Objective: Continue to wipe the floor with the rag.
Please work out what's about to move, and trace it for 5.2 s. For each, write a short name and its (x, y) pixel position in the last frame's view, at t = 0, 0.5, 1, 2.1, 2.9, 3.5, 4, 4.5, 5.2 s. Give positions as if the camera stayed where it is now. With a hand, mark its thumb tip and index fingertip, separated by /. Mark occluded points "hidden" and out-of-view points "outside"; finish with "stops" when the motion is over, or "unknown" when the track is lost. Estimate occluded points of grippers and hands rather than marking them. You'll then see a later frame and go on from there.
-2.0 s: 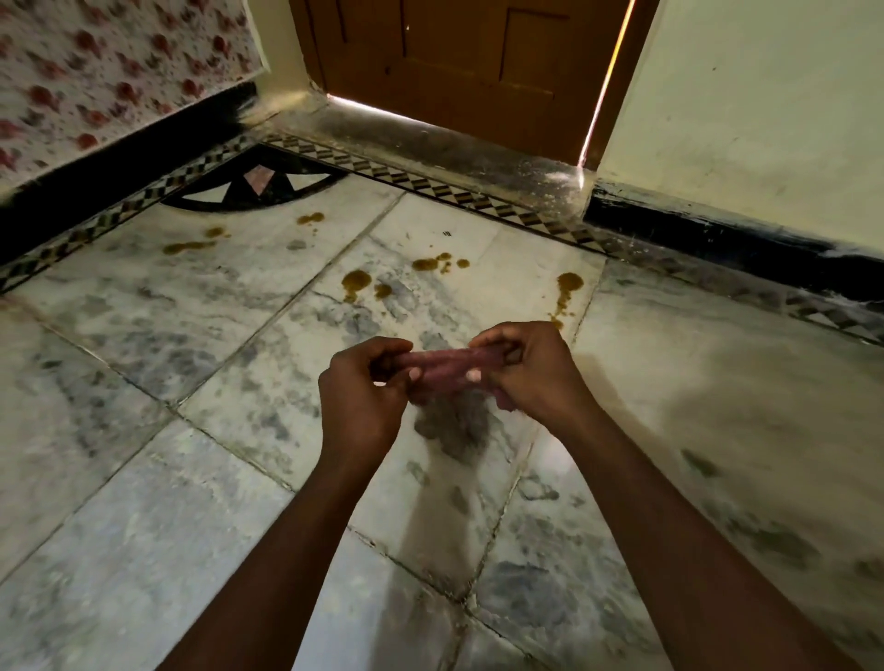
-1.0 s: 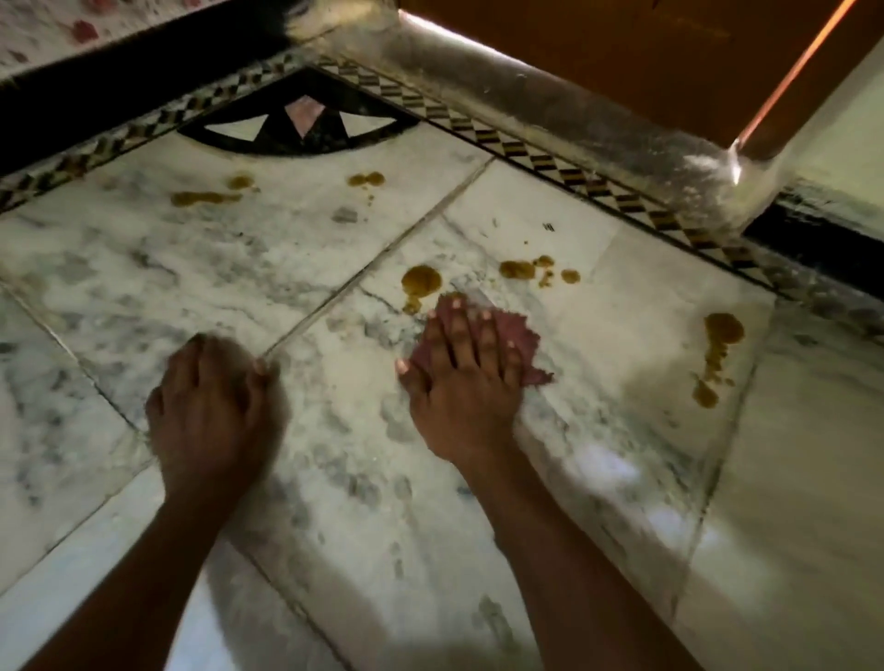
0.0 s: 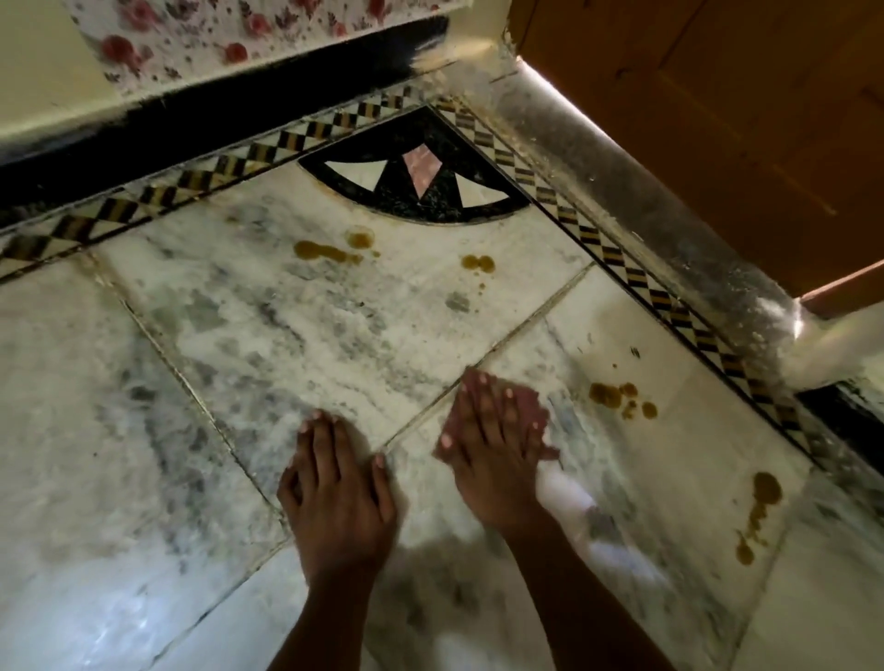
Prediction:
small maroon rag: (495, 418) (462, 383) (473, 390) (441, 329) (365, 310) (384, 275) (353, 233) (338, 238) (250, 212)
left hand: (371, 458)/(326, 424) (372, 459)/(330, 423) (374, 459)/(331, 422) (231, 394)/(194, 367) stops
right hand: (452, 435)/(473, 387) (425, 412)/(431, 367) (424, 413)/(442, 365) (388, 339)/(410, 299) (325, 338)/(335, 296) (342, 283)/(358, 252) (301, 240)/(321, 213) (290, 241)/(310, 211) (197, 229)/(209, 193)

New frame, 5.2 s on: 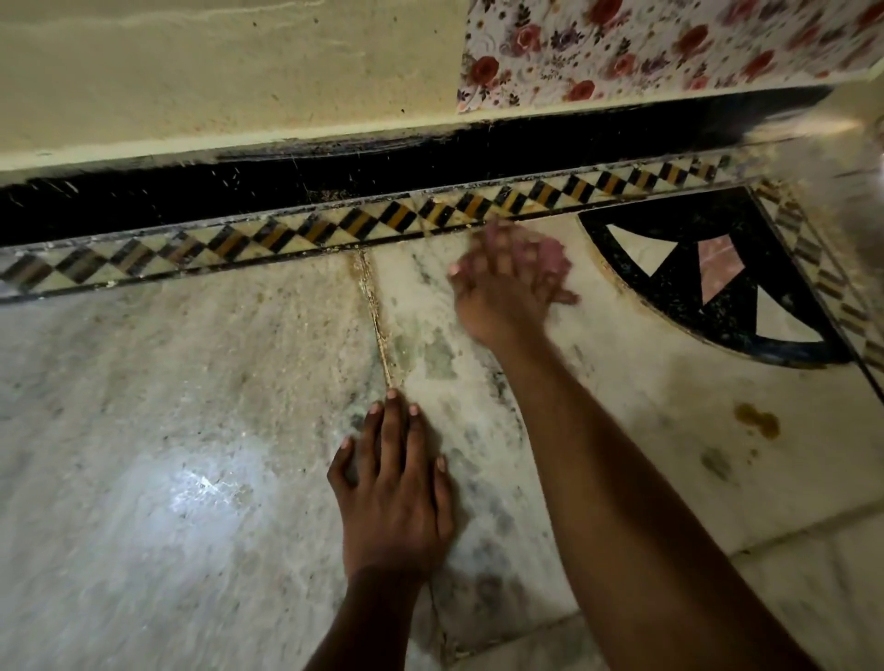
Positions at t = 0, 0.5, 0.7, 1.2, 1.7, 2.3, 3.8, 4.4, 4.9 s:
small maroon rag: (518, 263) (537, 268) (597, 369) (658, 433) (633, 474) (665, 427) (744, 309) (689, 376) (702, 427)
left hand: (430, 463)/(404, 412) (433, 462)/(407, 412) (434, 463)/(407, 415) (436, 465)/(407, 415) (438, 467)/(412, 420) (438, 471)/(410, 420) (437, 463)/(409, 418) (441, 469)/(413, 419) (599, 475)/(578, 411)
right hand: (463, 264)/(484, 228) (480, 270)/(502, 231) (540, 382)/(554, 337) (594, 439)/(619, 391) (606, 478)/(591, 439) (674, 449)/(676, 428) (698, 290)/(734, 270) (643, 389)/(661, 339) (663, 449)/(668, 393)

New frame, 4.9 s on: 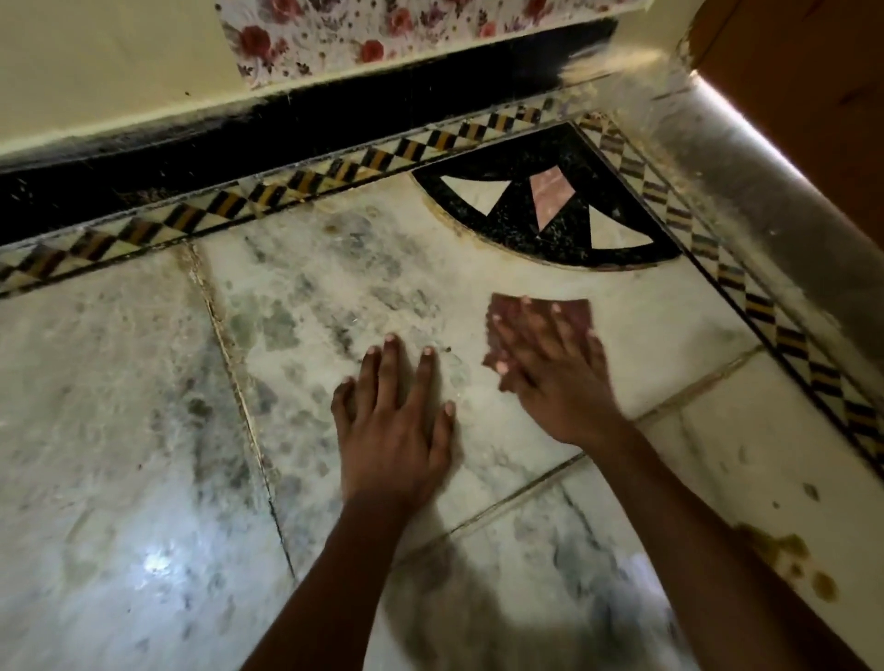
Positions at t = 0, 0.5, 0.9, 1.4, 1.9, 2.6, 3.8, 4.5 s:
small maroon rag: (539, 336) (647, 345) (613, 360) (621, 391) (652, 431) (751, 505) (792, 555) outside
left hand: (445, 402)/(421, 348) (450, 404)/(437, 345) (449, 405)/(437, 347) (451, 406)/(440, 348) (465, 424)/(451, 369) (546, 528)/(558, 466) (645, 596)/(649, 519) (688, 628)/(647, 530)
right hand: (508, 366)/(506, 314) (600, 357)/(612, 315) (569, 387)/(578, 338) (597, 426)/(590, 380) (613, 454)/(614, 407) (699, 514)/(706, 465) (750, 560)/(747, 500) outside

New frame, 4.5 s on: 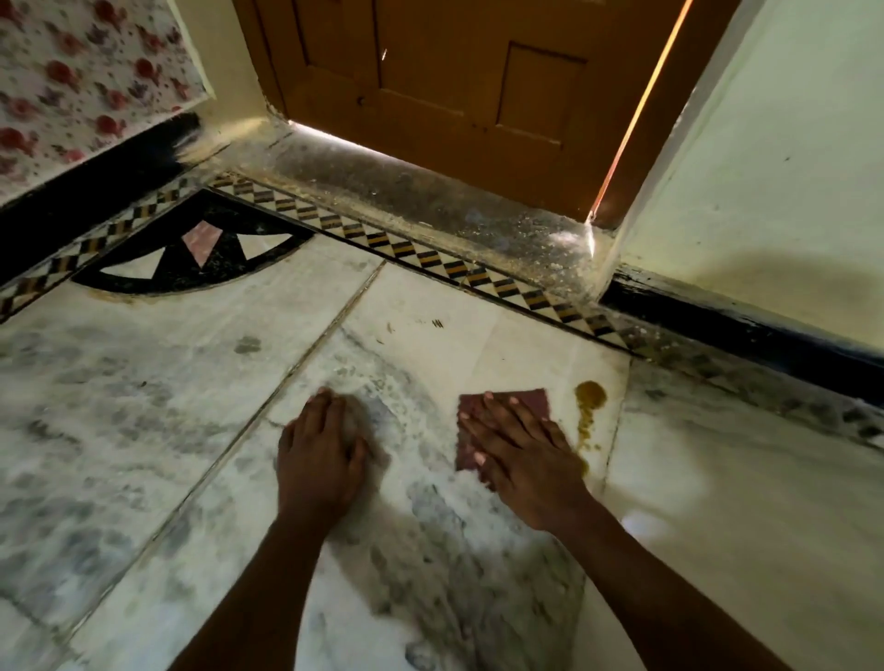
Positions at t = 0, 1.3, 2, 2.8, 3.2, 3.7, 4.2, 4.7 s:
small maroon rag: (500, 429) (557, 365) (617, 446) (572, 353) (554, 338) (476, 311) (462, 342) (437, 403)
left hand: (363, 440)/(340, 406) (403, 404)/(394, 366) (404, 403)/(394, 367) (403, 400)/(388, 363) (366, 395)/(328, 374) (349, 401)/(316, 382) (346, 418)/(322, 387) (343, 424)/(313, 398)
right hand: (485, 451)/(471, 414) (522, 372)/(537, 339) (596, 474)/(591, 425) (535, 352)/(559, 332) (516, 329)/(545, 307) (453, 319)/(461, 292) (434, 353)/(439, 323) (429, 427)/(409, 409)

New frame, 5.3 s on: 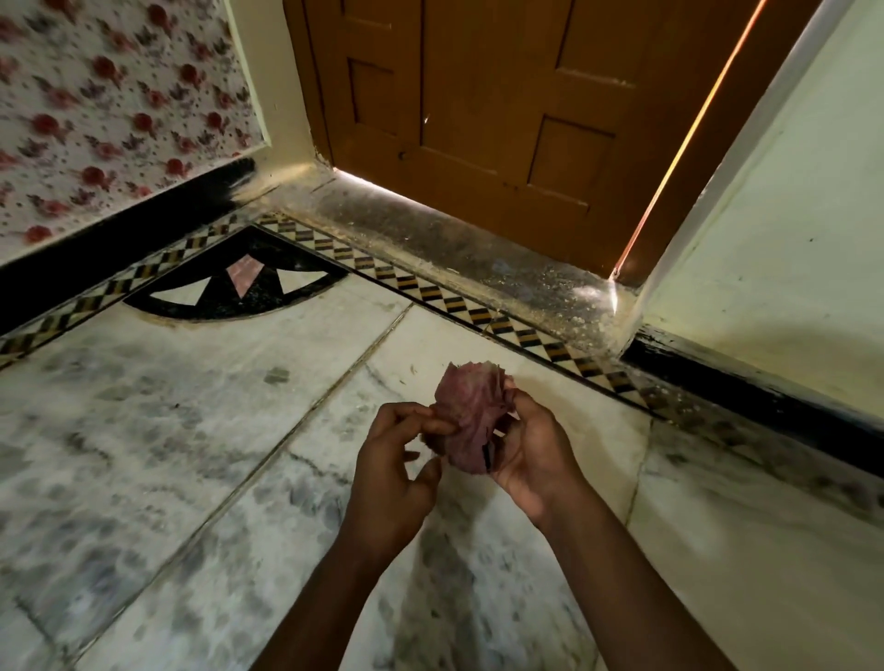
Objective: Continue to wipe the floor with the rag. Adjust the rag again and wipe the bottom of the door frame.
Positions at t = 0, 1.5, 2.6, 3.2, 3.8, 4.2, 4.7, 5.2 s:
small maroon rag: (468, 415) (471, 422) (466, 442) (470, 455) (465, 477) (478, 464) stops
left hand: (442, 460)/(456, 429) (427, 413)/(431, 425) (446, 408)/(476, 420) (441, 436)/(459, 432) (450, 396)/(467, 396) (413, 421)/(432, 439) (452, 453)/(433, 416) (440, 424)/(430, 427)
right hand: (505, 384)/(473, 386) (509, 396)/(485, 400) (486, 398)/(481, 412) (487, 418)/(479, 433) (465, 443)/(456, 449) (483, 434)/(474, 413) (509, 430)/(504, 431) (516, 424)/(516, 440)

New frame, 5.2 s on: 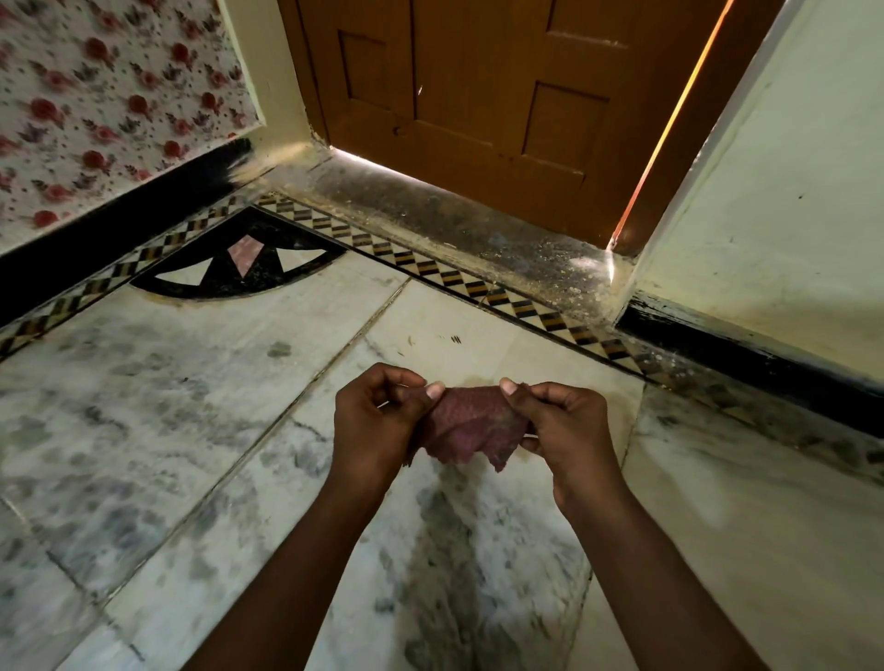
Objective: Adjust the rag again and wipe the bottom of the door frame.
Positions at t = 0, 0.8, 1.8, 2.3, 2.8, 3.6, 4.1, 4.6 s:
small maroon rag: (470, 423) (440, 395) outside hidden hidden hidden outside outside
left hand: (431, 385)/(422, 388) (407, 380)/(404, 352) outside unknown
right hand: (504, 384)/(504, 398) (482, 380)/(482, 361) outside unknown

